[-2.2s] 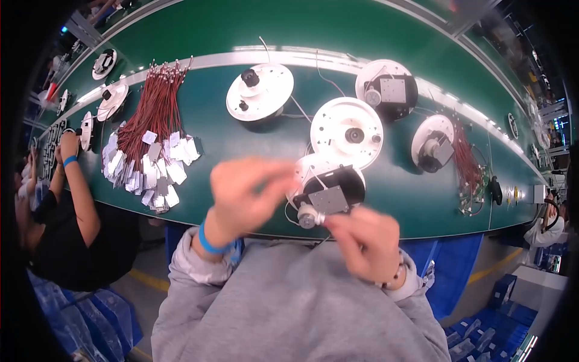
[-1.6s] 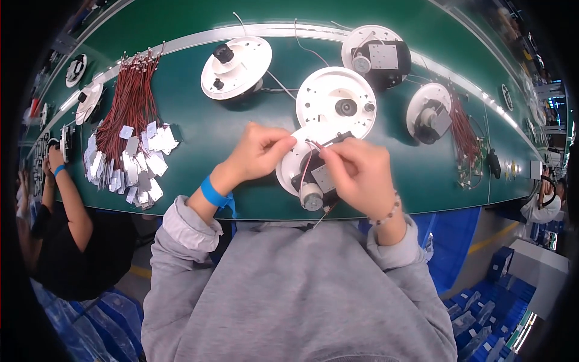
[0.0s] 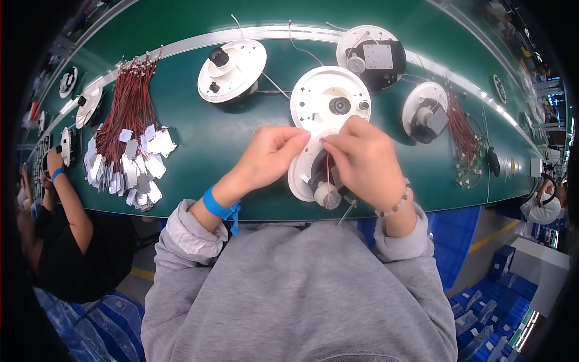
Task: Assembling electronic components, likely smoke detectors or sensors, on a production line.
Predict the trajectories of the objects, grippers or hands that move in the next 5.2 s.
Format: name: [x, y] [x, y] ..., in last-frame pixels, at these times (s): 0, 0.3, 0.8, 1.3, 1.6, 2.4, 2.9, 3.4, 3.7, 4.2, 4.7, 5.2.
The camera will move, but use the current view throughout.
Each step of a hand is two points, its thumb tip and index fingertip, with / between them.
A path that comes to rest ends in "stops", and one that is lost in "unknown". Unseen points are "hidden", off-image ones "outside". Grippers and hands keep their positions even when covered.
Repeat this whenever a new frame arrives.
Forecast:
white round plate with black motor assembly: [317, 172] [322, 170] [322, 184] [327, 198] [313, 200] [99, 167] [74, 137] [74, 147] stops
white round plate with black motor assembly: [232, 71] [232, 71] [232, 71] [232, 71] [232, 71] [232, 71] [232, 71] [232, 71] [220, 66] [138, 53] [309, 196] [326, 163]
left hand: [308, 137]/[312, 143] [308, 132]/[317, 146] [312, 148]/[320, 149] [193, 116]/[195, 110] [272, 144]/[279, 123] [100, 204]/[93, 204] [79, 148]/[74, 144] [210, 105]/[208, 80] [216, 85]/[206, 78] [141, 100]/[131, 100] [288, 231]/[276, 223] [289, 151]/[303, 143]
right hand: [336, 148]/[328, 141] [337, 144]/[331, 139] [325, 158]/[322, 135] [330, 152]/[320, 157] [311, 163]/[306, 163] [324, 228]/[296, 199] [342, 239]/[324, 214] [330, 239]/[312, 214] [316, 256]/[297, 236] [259, 215]/[256, 138] [341, 190]/[371, 134] [370, 166]/[351, 167]

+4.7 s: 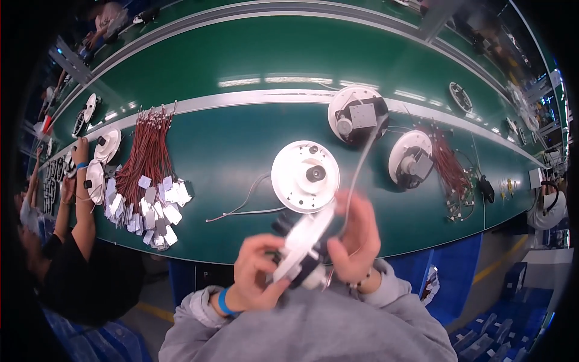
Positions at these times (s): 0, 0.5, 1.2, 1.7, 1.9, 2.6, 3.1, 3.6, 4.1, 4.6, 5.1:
white round plate with black motor assembly: [304, 246] [322, 218] [322, 218] [335, 225] [336, 225] [325, 227] [319, 231] stops
left hand: [288, 274]/[277, 268] [288, 208]/[301, 200] [289, 221]/[300, 216] [324, 231]/[333, 208] [325, 222]/[336, 218] [312, 209]/[314, 196] [312, 208]/[307, 202] [311, 209]/[308, 204] [311, 210]/[311, 203] [312, 212]/[308, 207] [312, 216]/[311, 211]
right hand: [329, 240]/[352, 193] [353, 219]/[337, 221] [376, 201]/[378, 196] [346, 225]/[345, 221] [345, 230]/[343, 224] [357, 232]/[358, 231] [351, 224]/[354, 227] [345, 228]/[347, 228] [351, 219]/[352, 220] [344, 215]/[350, 216] [341, 229]/[347, 228]

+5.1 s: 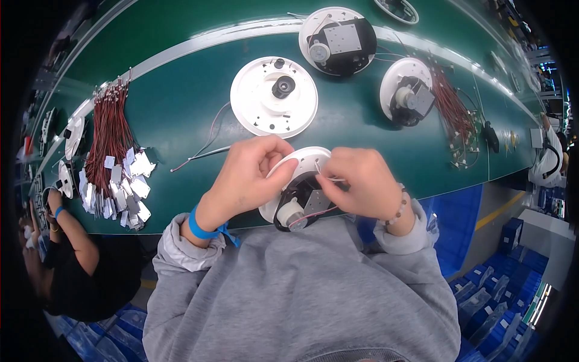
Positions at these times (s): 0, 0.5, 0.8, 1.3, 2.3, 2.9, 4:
white round plate with black motor assembly: [299, 188] [304, 192] [307, 212] [309, 216] [323, 166] stops
white round plate with black motor assembly: [274, 97] [274, 97] [274, 97] [274, 97] [274, 97] [283, 100] [207, 113]
left hand: [289, 164]/[288, 158] [291, 152]/[303, 155] [299, 194]/[306, 183] [226, 172]/[223, 179] [239, 153]/[211, 94] [255, 155]/[251, 117] [148, 47]/[177, 49]
right hand: [326, 177]/[333, 177] [322, 166]/[335, 166] [312, 187]/[325, 183] [342, 161]/[328, 169] [369, 121]/[367, 111] [291, 134]/[293, 116] [207, 51]/[199, 60]

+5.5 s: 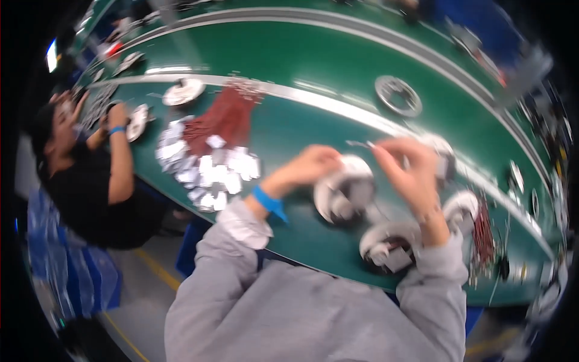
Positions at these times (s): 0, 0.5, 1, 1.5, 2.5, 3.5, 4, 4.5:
white round plate with black motor assembly: [345, 190] [347, 182] [344, 180] [343, 179] [347, 186] [373, 179] stops
red wire with white square tab: hidden hidden hidden hidden hidden [215, 126] [175, 103] [129, 77]
red wire with small circuit board: hidden hidden hidden hidden hidden [493, 249] [493, 246] [498, 235]
right hand: [377, 154]/[377, 151] [365, 163]/[365, 163] [365, 159]/[366, 160] [361, 161]/[357, 159] [351, 139]/[350, 162] [492, 250]/[495, 250] [493, 253]/[496, 250] [500, 239]/[500, 240]

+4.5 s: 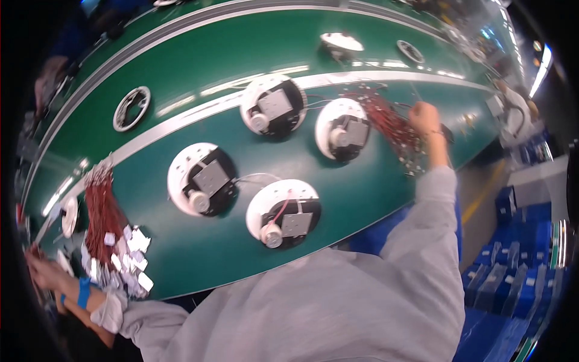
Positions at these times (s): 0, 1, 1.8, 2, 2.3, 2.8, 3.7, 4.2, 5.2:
red wire with white square tab: hidden [136, 148] [200, 86] [190, 147] [206, 137] [203, 141] [201, 154] [199, 160] [216, 179]
red wire with small circuit board: [407, 109] [181, 220] [199, 105] [194, 149] [210, 139] [208, 143] [204, 154] [203, 163] [221, 182]
right hand: [412, 111]/[413, 111] [243, 228]/[225, 210] [211, 101]/[200, 108] [195, 141]/[202, 138] [211, 149]/[218, 144] [208, 151]/[215, 144] [206, 151]/[204, 149] [201, 149]/[200, 148] [200, 156]/[195, 152]

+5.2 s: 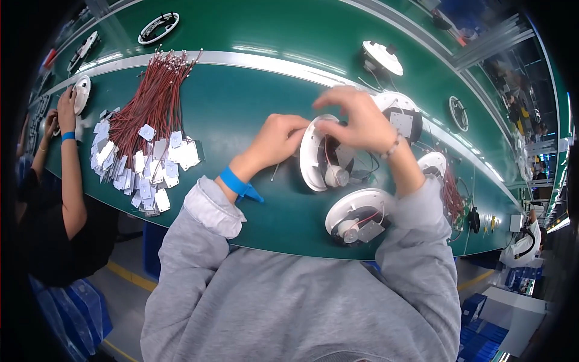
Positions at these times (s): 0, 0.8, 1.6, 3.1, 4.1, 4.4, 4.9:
white round plate with black motor assembly: [327, 154] [328, 158] [96, 71] [110, 99] stops
white round plate with black motor assembly: [382, 59] [382, 59] [382, 59] [353, 125] [323, 158] [319, 163] [306, 163]
red wire with white square tab: [324, 149] [251, 121] hidden hidden hidden hidden hidden
red wire with small circuit board: [327, 156] [248, 124] hidden hidden hidden hidden hidden
left hand: [308, 129]/[312, 126] [302, 112]/[308, 98] [98, 88]/[88, 90] [303, 131]/[299, 118] [282, 153]/[281, 149] [274, 163]/[274, 159] [273, 164]/[272, 157]
right hand: [324, 120]/[320, 112] [332, 122]/[323, 116] [403, 207]/[403, 183] [287, 180]/[290, 112] [380, 95]/[331, 104] [364, 87]/[344, 83] [322, 132]/[322, 131]

